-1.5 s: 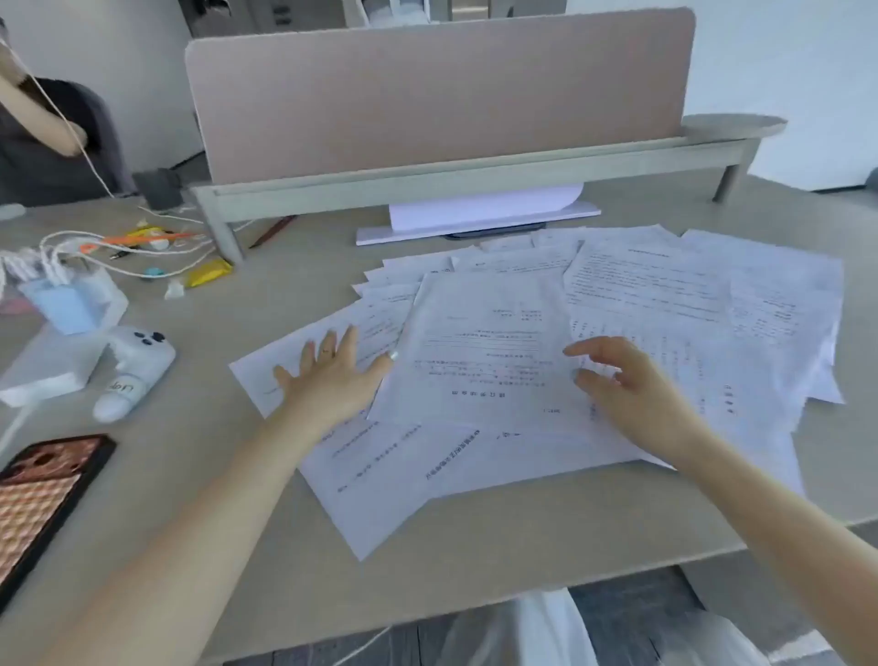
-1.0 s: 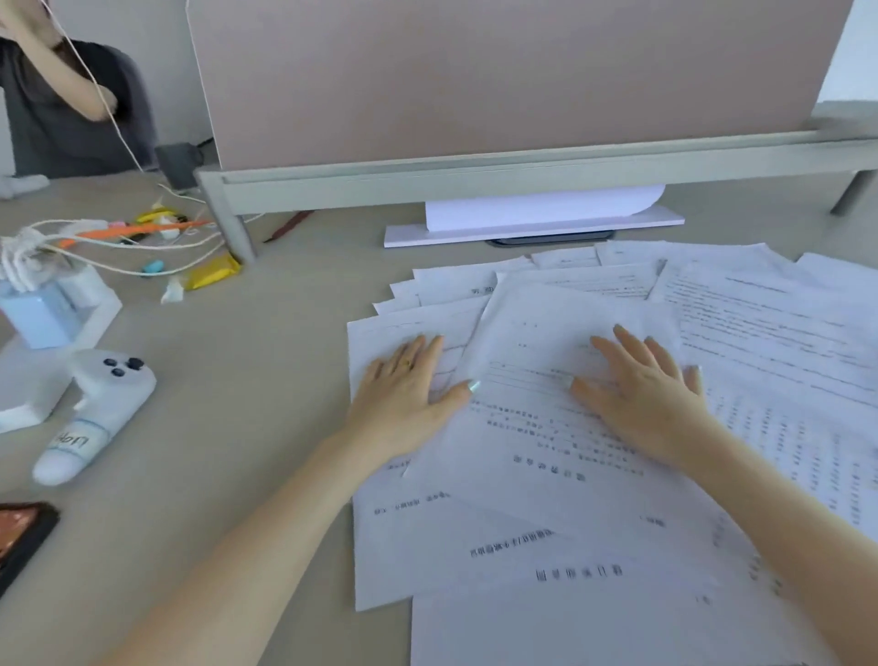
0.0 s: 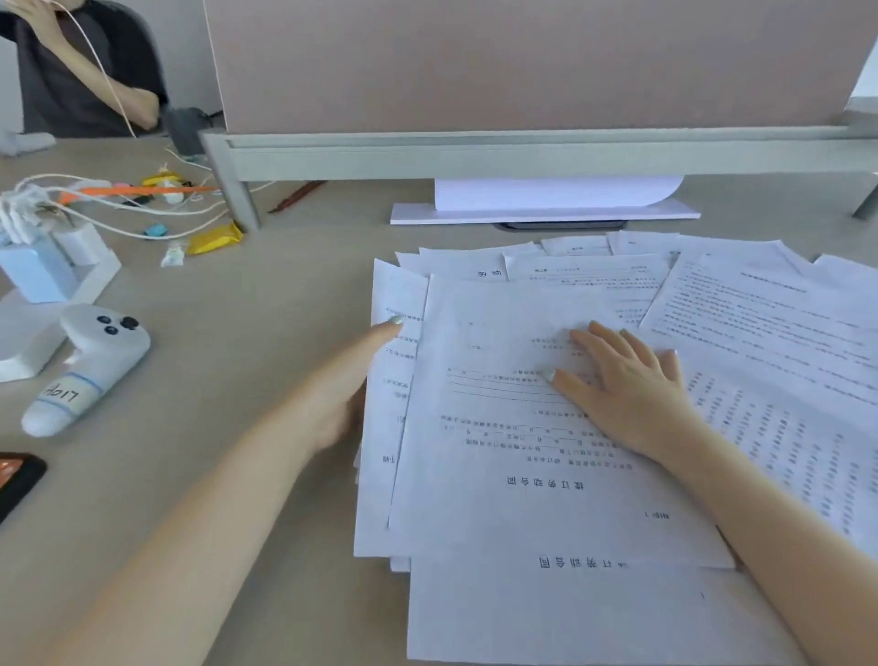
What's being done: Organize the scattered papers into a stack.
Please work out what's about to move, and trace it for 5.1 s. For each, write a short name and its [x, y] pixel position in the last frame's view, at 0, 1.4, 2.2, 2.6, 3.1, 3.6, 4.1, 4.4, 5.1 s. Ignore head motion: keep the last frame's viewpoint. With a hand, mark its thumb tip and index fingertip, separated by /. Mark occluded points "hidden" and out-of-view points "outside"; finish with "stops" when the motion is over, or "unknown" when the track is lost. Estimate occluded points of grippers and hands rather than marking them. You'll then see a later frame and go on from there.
stack of white printed papers: [535, 433] [352, 297] [469, 345] [466, 317] [485, 393] [464, 399] [513, 409] [531, 418] outside
left hand: [417, 322]/[430, 340] [263, 320]/[258, 329] [374, 341]/[386, 324] [381, 331]/[396, 311] [354, 322]/[345, 288] [352, 298]/[343, 316] [453, 278]/[440, 291] [458, 283]/[451, 294] [451, 19]/outside
right hand: [549, 366]/[568, 325] [639, 345]/[656, 317] [670, 313]/[659, 341] [638, 356]/[633, 371] [642, 356]/[619, 343] [688, 343]/[668, 328] [687, 294]/[627, 317] [626, 370]/[610, 348] outside

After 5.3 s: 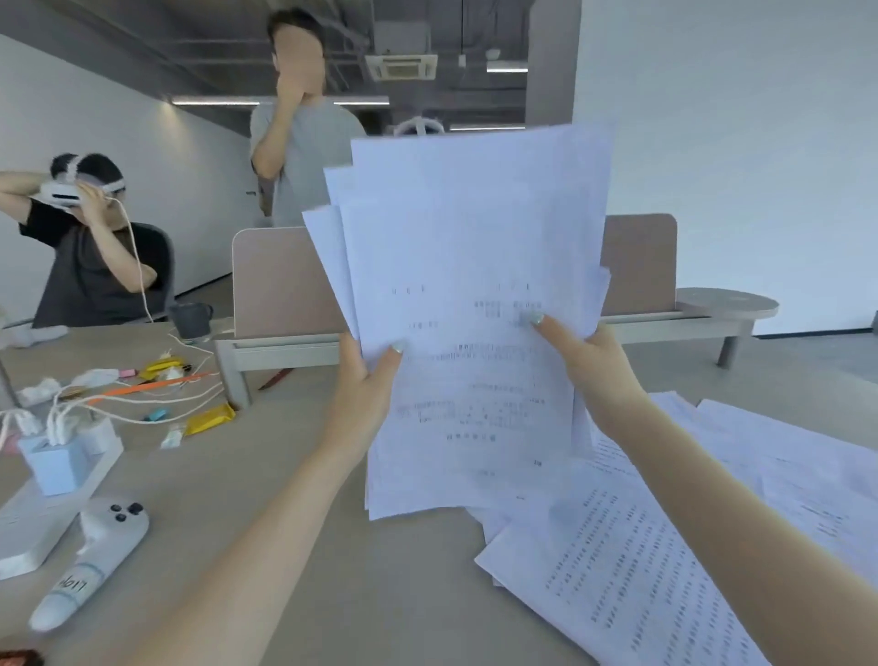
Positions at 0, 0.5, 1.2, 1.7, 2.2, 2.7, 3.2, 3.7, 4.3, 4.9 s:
stack of white printed papers: [469, 327] [554, 378] [730, 620] [729, 532] [700, 518] [602, 516] [564, 529] [481, 443] [719, 543] [761, 556]
left hand: [401, 336]/[383, 313] [471, 336]/[473, 333] [571, 540]/[533, 482] [557, 468]/[526, 440] [587, 490]/[595, 490] [510, 464]/[493, 452] [490, 469]/[484, 447] [421, 440]/[431, 429] [631, 466]/[602, 461] [561, 461]/[525, 437]
right hand: [531, 313]/[530, 311] [611, 355]/[612, 356] [696, 540]/[700, 527] [802, 512]/[794, 496] [769, 499]/[769, 505] [654, 470]/[651, 471] [596, 469]/[601, 482] [676, 457]/[674, 460] [855, 494]/[854, 516] [790, 471]/[779, 471]

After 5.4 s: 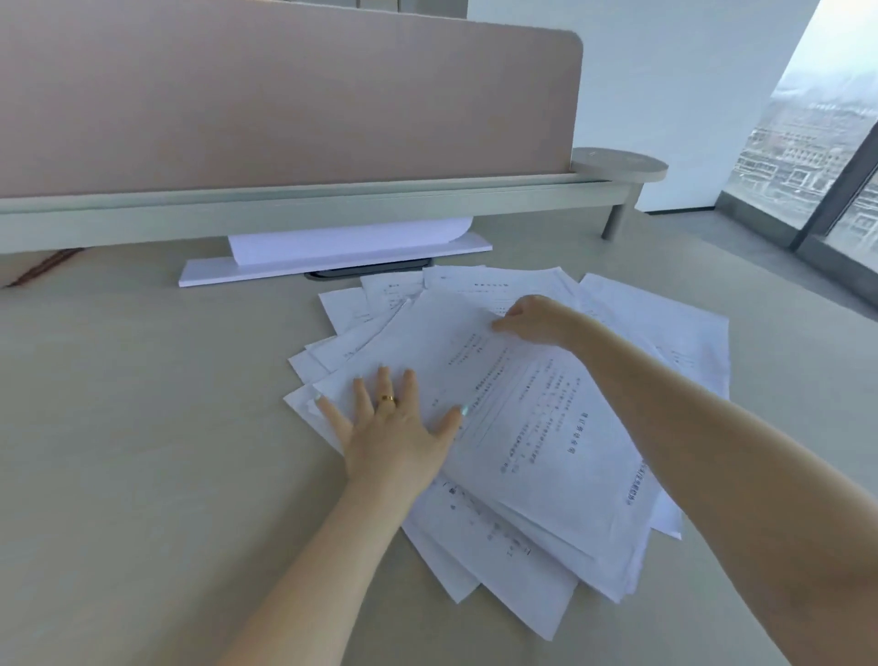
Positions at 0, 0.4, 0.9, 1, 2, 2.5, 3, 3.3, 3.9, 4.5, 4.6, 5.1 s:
stack of white printed papers: [514, 412] [523, 431] [501, 427] [501, 425] [430, 382] [492, 432] [621, 395] [596, 407] [457, 431] [462, 421] [519, 360] [561, 402]
left hand: [455, 401]/[406, 359] [430, 386]/[388, 346] [363, 362]/[372, 360] [390, 356]/[384, 366] [378, 344]/[384, 339] [429, 341]/[432, 343] [422, 339]/[392, 317] [425, 371]/[401, 337] [384, 373]/[350, 343] [365, 357]/[350, 330] [371, 357]/[347, 324] [443, 390]/[408, 365]
right hand: [493, 326]/[513, 341] [530, 349]/[527, 344] [531, 351]/[525, 353] [529, 349]/[527, 357] [608, 354]/[587, 373] [570, 351]/[561, 369] [691, 346]/[670, 328] [644, 346]/[636, 344] [489, 337]/[488, 343] [513, 352]/[501, 342] [575, 315]/[565, 304] [582, 335]/[577, 332]

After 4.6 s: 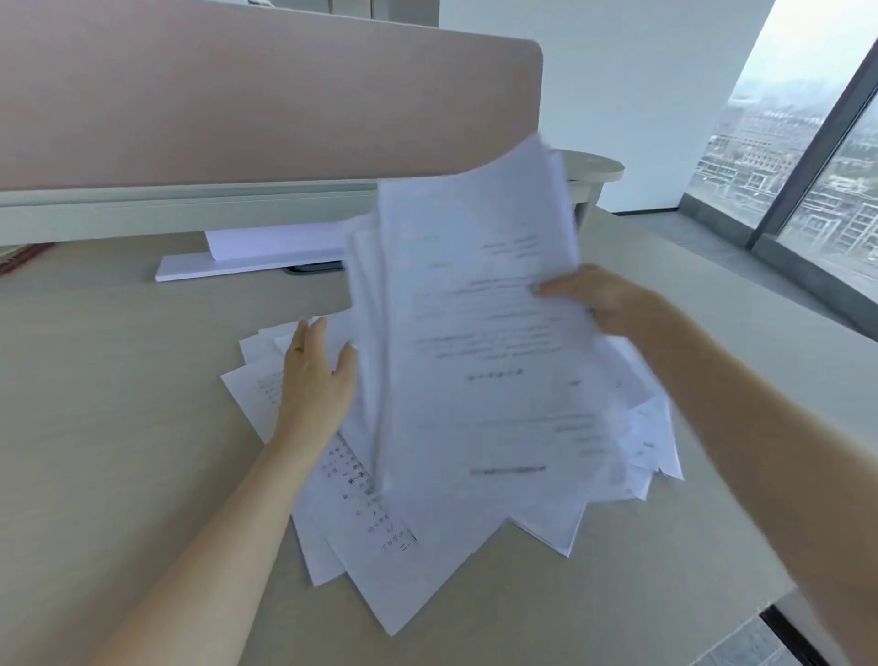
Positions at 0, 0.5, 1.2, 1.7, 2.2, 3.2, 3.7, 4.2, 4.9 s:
stack of white printed papers: [487, 343] [529, 384] [502, 208] [482, 306] [473, 228] [464, 426] [441, 433] [405, 446] [418, 437]
left hand: [349, 342]/[326, 312] [417, 373]/[385, 352] [421, 200]/[379, 182] [409, 241]/[411, 221] [406, 183]/[390, 168] [366, 395]/[340, 388] [332, 413]/[337, 394] [258, 384]/[259, 382] [358, 359]/[355, 353]
right hand: [537, 300]/[528, 291] [546, 321]/[543, 320] [587, 192]/[589, 157] [537, 275]/[533, 270] [542, 226]/[528, 235] [510, 384]/[512, 383] [499, 386]/[484, 355] [478, 378]/[476, 359] [486, 377]/[482, 359]

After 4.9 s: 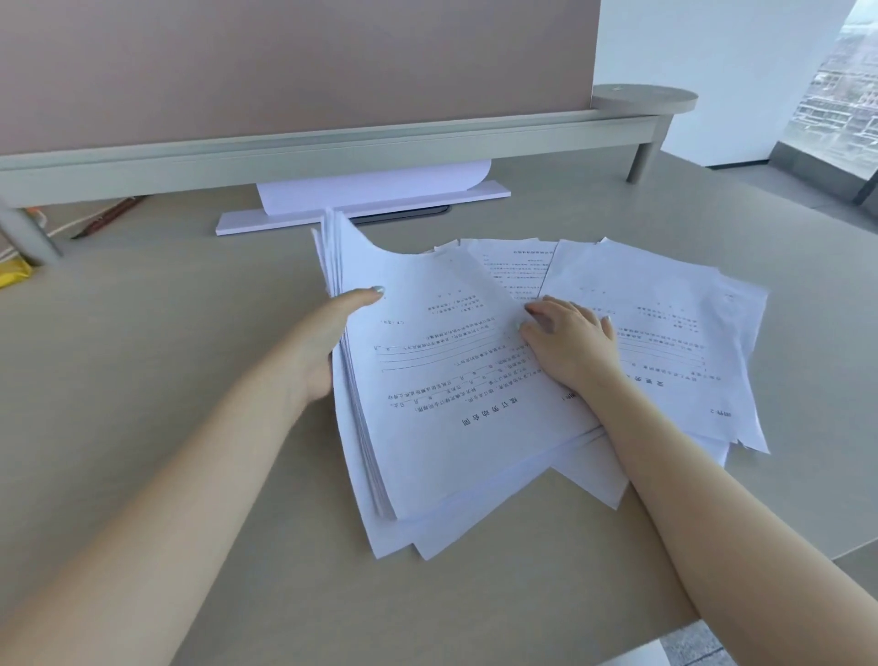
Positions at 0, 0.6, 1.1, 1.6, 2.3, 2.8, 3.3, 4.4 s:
stack of white printed papers: [453, 378] [463, 364] [469, 342] [432, 331] [505, 312] [564, 353] [577, 346] [513, 333]
left hand: [392, 295]/[391, 292] [404, 306]/[397, 306] [400, 272]/[415, 290] [367, 302]/[367, 285] [419, 287]/[428, 279] [490, 278]/[490, 281] [525, 298]/[505, 293] [454, 267]/[432, 281]
right hand: [524, 321]/[521, 305] [538, 311]/[529, 307] [543, 309]/[535, 306] [550, 307]/[533, 315] [669, 294]/[660, 282] [666, 345]/[678, 325] [674, 345]/[680, 328] [612, 315]/[597, 328]

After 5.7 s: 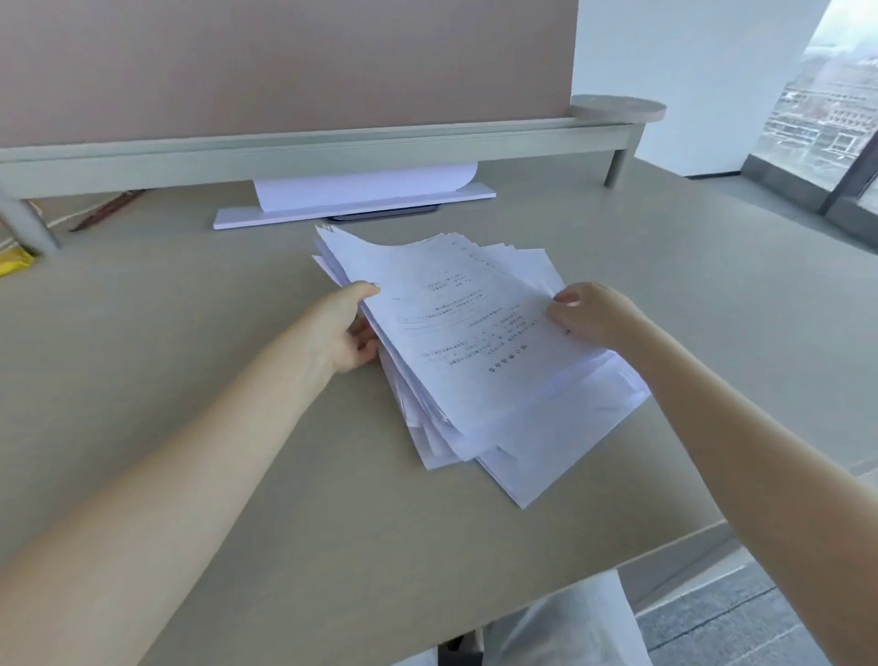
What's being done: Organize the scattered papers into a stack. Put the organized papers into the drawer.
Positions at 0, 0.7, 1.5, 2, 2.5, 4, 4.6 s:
stack of white printed papers: [473, 336] [484, 331] [503, 30] [465, 102] [473, 194] [516, 16] [509, 83]
left hand: [383, 295]/[378, 301] [421, 274]/[435, 282] [418, 88]/[415, 59] [400, 75]/[392, 67] [409, 170]/[404, 173] [414, 70]/[429, 57] [450, 70]/[434, 41]
right hand: [560, 309]/[558, 311] [568, 321]/[567, 308] [628, 12]/[615, 8] [551, 71]/[555, 63] [538, 122]/[543, 123] [570, 64]/[562, 62] [582, 53]/[567, 76]

